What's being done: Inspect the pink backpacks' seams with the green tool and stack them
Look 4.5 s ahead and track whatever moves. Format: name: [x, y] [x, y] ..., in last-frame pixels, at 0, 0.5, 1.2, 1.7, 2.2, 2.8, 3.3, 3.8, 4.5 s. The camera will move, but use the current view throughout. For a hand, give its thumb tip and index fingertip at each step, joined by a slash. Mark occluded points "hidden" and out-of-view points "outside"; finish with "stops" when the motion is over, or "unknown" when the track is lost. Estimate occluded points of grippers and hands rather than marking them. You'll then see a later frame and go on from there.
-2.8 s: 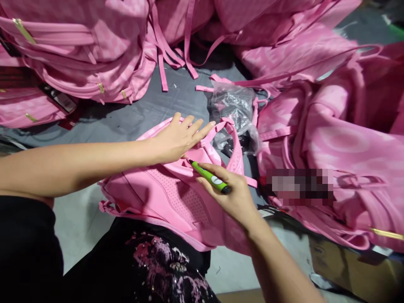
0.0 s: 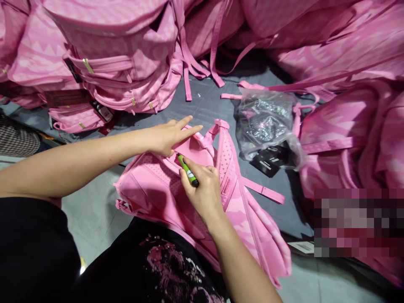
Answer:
green pen-shaped tool: [187, 171] [189, 168] [184, 166] [180, 162] [181, 162] [184, 165] [177, 163] [294, 180] [301, 165]
pink backpack: [196, 202] [195, 199] [197, 201] [198, 200] [197, 198] [191, 197] [188, 194] [182, 193] [185, 195]
left hand: [170, 150]/[201, 127] [170, 150]/[201, 127] [169, 149]/[199, 126] [170, 143]/[196, 121] [165, 150]/[194, 121] [169, 151]/[197, 120] [168, 147]/[193, 123] stops
right hand: [183, 170]/[180, 158] [184, 167]/[181, 156] [178, 164]/[176, 153] [175, 163]/[172, 152] [177, 163]/[174, 153] [176, 163]/[173, 154] [176, 162]/[173, 152] [256, 159]/[244, 146] [295, 161]/[289, 157]

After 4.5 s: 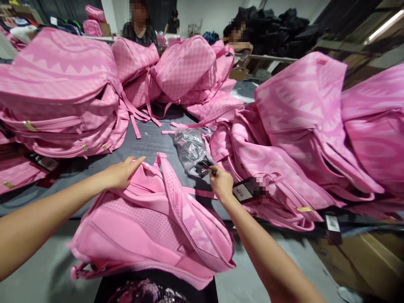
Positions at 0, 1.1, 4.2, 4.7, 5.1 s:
green pen-shaped tool: [213, 172] [130, 183] hidden [227, 225] [195, 206]
pink backpack: [151, 223] [142, 229] [142, 49] stops
pink backpack: [63, 80] [63, 80] [153, 187] [142, 200] [140, 196]
left hand: [128, 180]/[143, 158] [123, 197]/[118, 169] [111, 224]/[111, 218] [146, 233]/[150, 215] [167, 212]/[174, 202]
right hand: [210, 171]/[208, 169] [128, 187]/[128, 185] [198, 192]/[191, 179] [192, 204]/[193, 201] [182, 202]/[189, 209]

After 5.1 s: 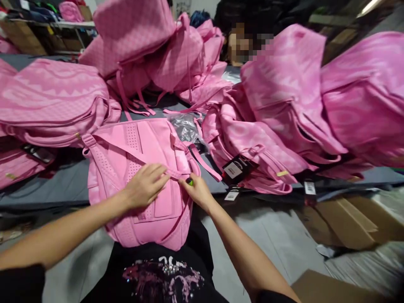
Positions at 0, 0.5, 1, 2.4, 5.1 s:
green pen-shaped tool: [189, 181] [182, 181] [191, 169] [183, 163] [233, 235]
pink backpack: [140, 181] [137, 178] [136, 172] [131, 168] [121, 182]
left hand: [163, 185]/[170, 176] [155, 153]/[148, 146] [164, 171]/[160, 158] [165, 167]/[160, 165] [148, 163]/[145, 164]
right hand: [178, 179]/[184, 184] [174, 178]/[181, 183] [195, 157]/[187, 150] [167, 159]/[173, 165] [221, 229]/[222, 221]

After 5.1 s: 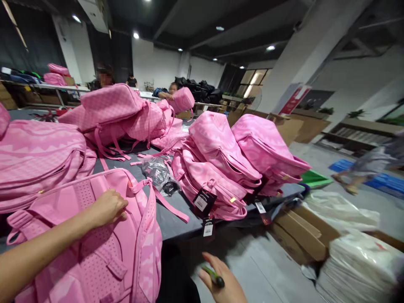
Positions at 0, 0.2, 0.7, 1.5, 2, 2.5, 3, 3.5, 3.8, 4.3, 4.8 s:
green pen-shaped tool: [213, 276] [169, 274] [143, 240] [147, 228] [140, 215] [137, 217] [136, 219] [135, 219] [136, 219] [131, 220] [125, 221]
pink backpack: [92, 240] [71, 258] [104, 291] [125, 253] [122, 249] [118, 247] [117, 246] [117, 249] [120, 247] [127, 248] [134, 247]
left hand: [125, 211]/[121, 212] [111, 215]/[101, 218] [115, 230]/[118, 229] [122, 224]/[138, 191] [125, 208]/[134, 190] [126, 208]/[134, 189] [129, 211]/[136, 189] [125, 208]/[135, 190] [123, 208]/[133, 191] [108, 220]/[124, 183] [105, 215]/[124, 186]
right hand: [202, 273]/[202, 263] [145, 272]/[144, 245] [138, 234]/[130, 230] [136, 227]/[138, 212] [127, 220]/[124, 219] [131, 221]/[130, 219] [130, 222]/[128, 220] [127, 222]/[127, 220] [127, 221]/[128, 219] [122, 223]/[121, 219] [118, 223]/[117, 219]

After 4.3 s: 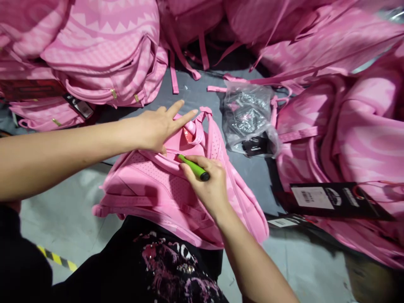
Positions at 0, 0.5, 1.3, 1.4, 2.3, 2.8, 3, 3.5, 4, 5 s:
green pen-shaped tool: [194, 167] [186, 163] [194, 166] [195, 166] [177, 156] [176, 156] [199, 162] [229, 154] [263, 144] [174, 156]
pink backpack: [180, 189] [187, 192] [189, 188] [190, 188] [186, 186] [186, 183] [170, 186] [173, 188] [177, 190] [168, 192]
small black card: hidden hidden hidden hidden hidden hidden hidden [263, 144] [231, 139] hidden
left hand: [166, 151]/[198, 111] [164, 144]/[196, 115] [159, 140]/[191, 109] [158, 140]/[191, 111] [159, 139]/[188, 113] [159, 139]/[186, 113] [158, 137]/[184, 113] [157, 137]/[184, 114] [161, 140]/[187, 112] [155, 159]/[150, 123]
right hand: [182, 165]/[182, 159] [177, 161]/[177, 156] [185, 162]/[184, 158] [186, 162]/[185, 158] [171, 155]/[171, 151] [166, 153]/[166, 148] [192, 154]/[188, 153] [259, 153]/[249, 151] [240, 135]/[236, 130] [168, 157]/[168, 158]

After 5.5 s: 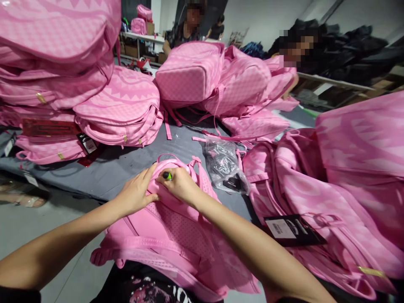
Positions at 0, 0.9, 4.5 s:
green pen-shaped tool: [167, 176] [162, 190] [251, 241]
pink backpack: [170, 231] [167, 227] [227, 52]
right hand: [161, 180]/[162, 186] [158, 188]/[158, 184] [242, 230]/[236, 216]

